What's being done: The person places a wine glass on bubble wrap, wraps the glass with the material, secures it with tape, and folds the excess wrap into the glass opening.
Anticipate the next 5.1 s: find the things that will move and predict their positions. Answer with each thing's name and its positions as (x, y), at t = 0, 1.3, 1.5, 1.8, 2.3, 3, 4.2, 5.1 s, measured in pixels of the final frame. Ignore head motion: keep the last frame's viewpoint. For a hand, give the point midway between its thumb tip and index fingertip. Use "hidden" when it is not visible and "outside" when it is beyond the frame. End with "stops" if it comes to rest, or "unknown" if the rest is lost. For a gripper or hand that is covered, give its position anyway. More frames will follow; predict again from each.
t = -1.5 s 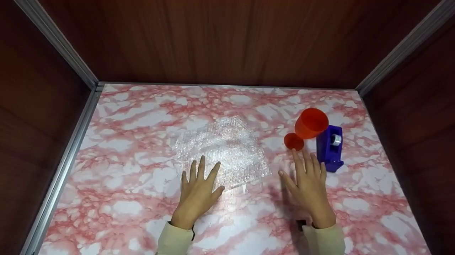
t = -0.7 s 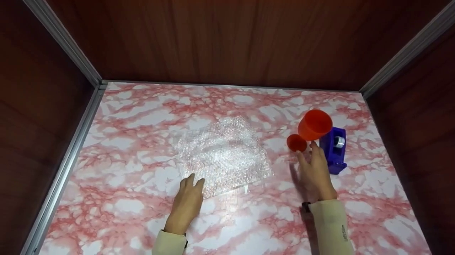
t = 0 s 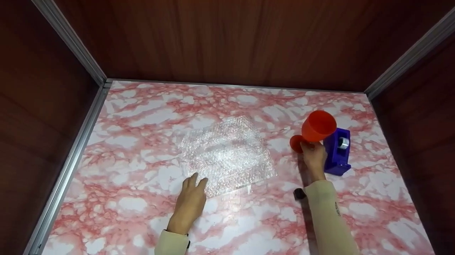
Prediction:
orange plastic wine glass: (314, 132) (322, 137) (325, 140) (328, 146) (325, 149) (296, 145) (229, 166) (228, 165)
clear bubble wrap sheet: (227, 156) (242, 161) (246, 163) (254, 165) (260, 168) stops
left hand: (207, 184) (217, 184) (222, 185) (228, 186) (235, 187) (233, 189) (216, 179) (222, 160)
right hand: (307, 140) (313, 147) (314, 150) (315, 154) (312, 158) (287, 165) (232, 190) (230, 189)

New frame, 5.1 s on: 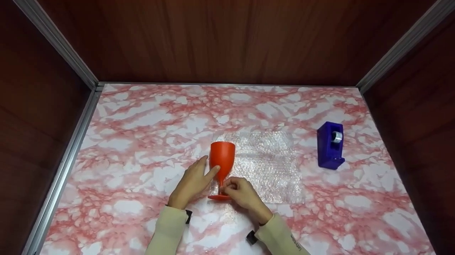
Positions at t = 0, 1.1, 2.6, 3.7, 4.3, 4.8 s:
left hand: (217, 159) (221, 152) (221, 151) (220, 151) (216, 149) (216, 151)
right hand: (225, 187) (225, 187) (231, 165) (228, 164) (231, 163) (234, 163)

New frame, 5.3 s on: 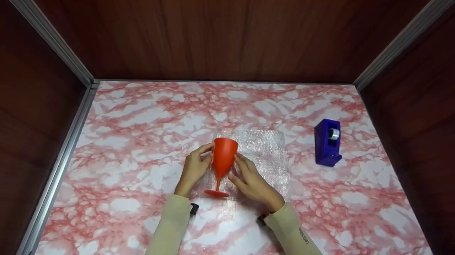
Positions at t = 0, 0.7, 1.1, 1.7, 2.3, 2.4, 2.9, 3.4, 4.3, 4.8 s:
left hand: (218, 146) (218, 146) (221, 145) (222, 145) (227, 147) stops

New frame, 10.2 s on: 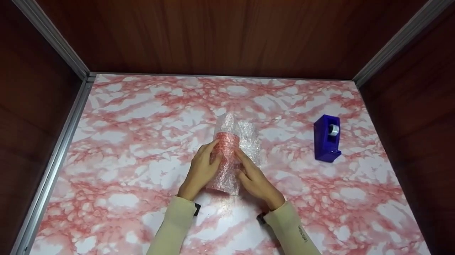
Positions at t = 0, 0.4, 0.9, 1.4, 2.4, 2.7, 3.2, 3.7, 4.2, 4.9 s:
orange plastic wine glass: (227, 156) (227, 156) (227, 156) (227, 155) (229, 157) (228, 157) (230, 156) (232, 156) (234, 157) (237, 157)
left hand: (224, 144) (225, 145) (224, 144) (225, 143) (227, 146) (227, 145) (228, 147) (231, 147) (235, 148) (240, 148)
right hand: (239, 157) (242, 158) (240, 156) (239, 155) (243, 155) (241, 155) (243, 155) (245, 154) (246, 154) (251, 154)

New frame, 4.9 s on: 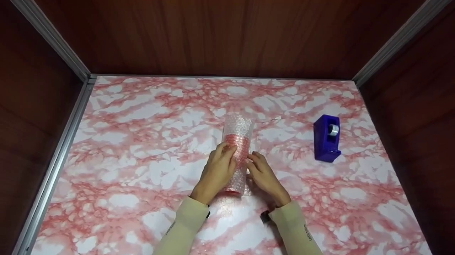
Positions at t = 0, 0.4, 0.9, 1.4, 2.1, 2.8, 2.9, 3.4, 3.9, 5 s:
orange plastic wine glass: (236, 157) (237, 157) (239, 157) (240, 158) (240, 159) (241, 159) (241, 159) (243, 159) (246, 159) (248, 163)
clear bubble wrap sheet: (237, 155) (238, 155) (239, 155) (241, 156) (240, 156) (242, 156) (242, 156) (243, 156) (247, 156) (248, 160)
left hand: (239, 149) (242, 150) (245, 151) (248, 152) (251, 152) (253, 154) (253, 154) (253, 154) (254, 152) (242, 156)
right hand: (250, 154) (251, 154) (253, 154) (253, 155) (254, 156) (257, 155) (256, 155) (257, 156) (264, 154) (262, 153)

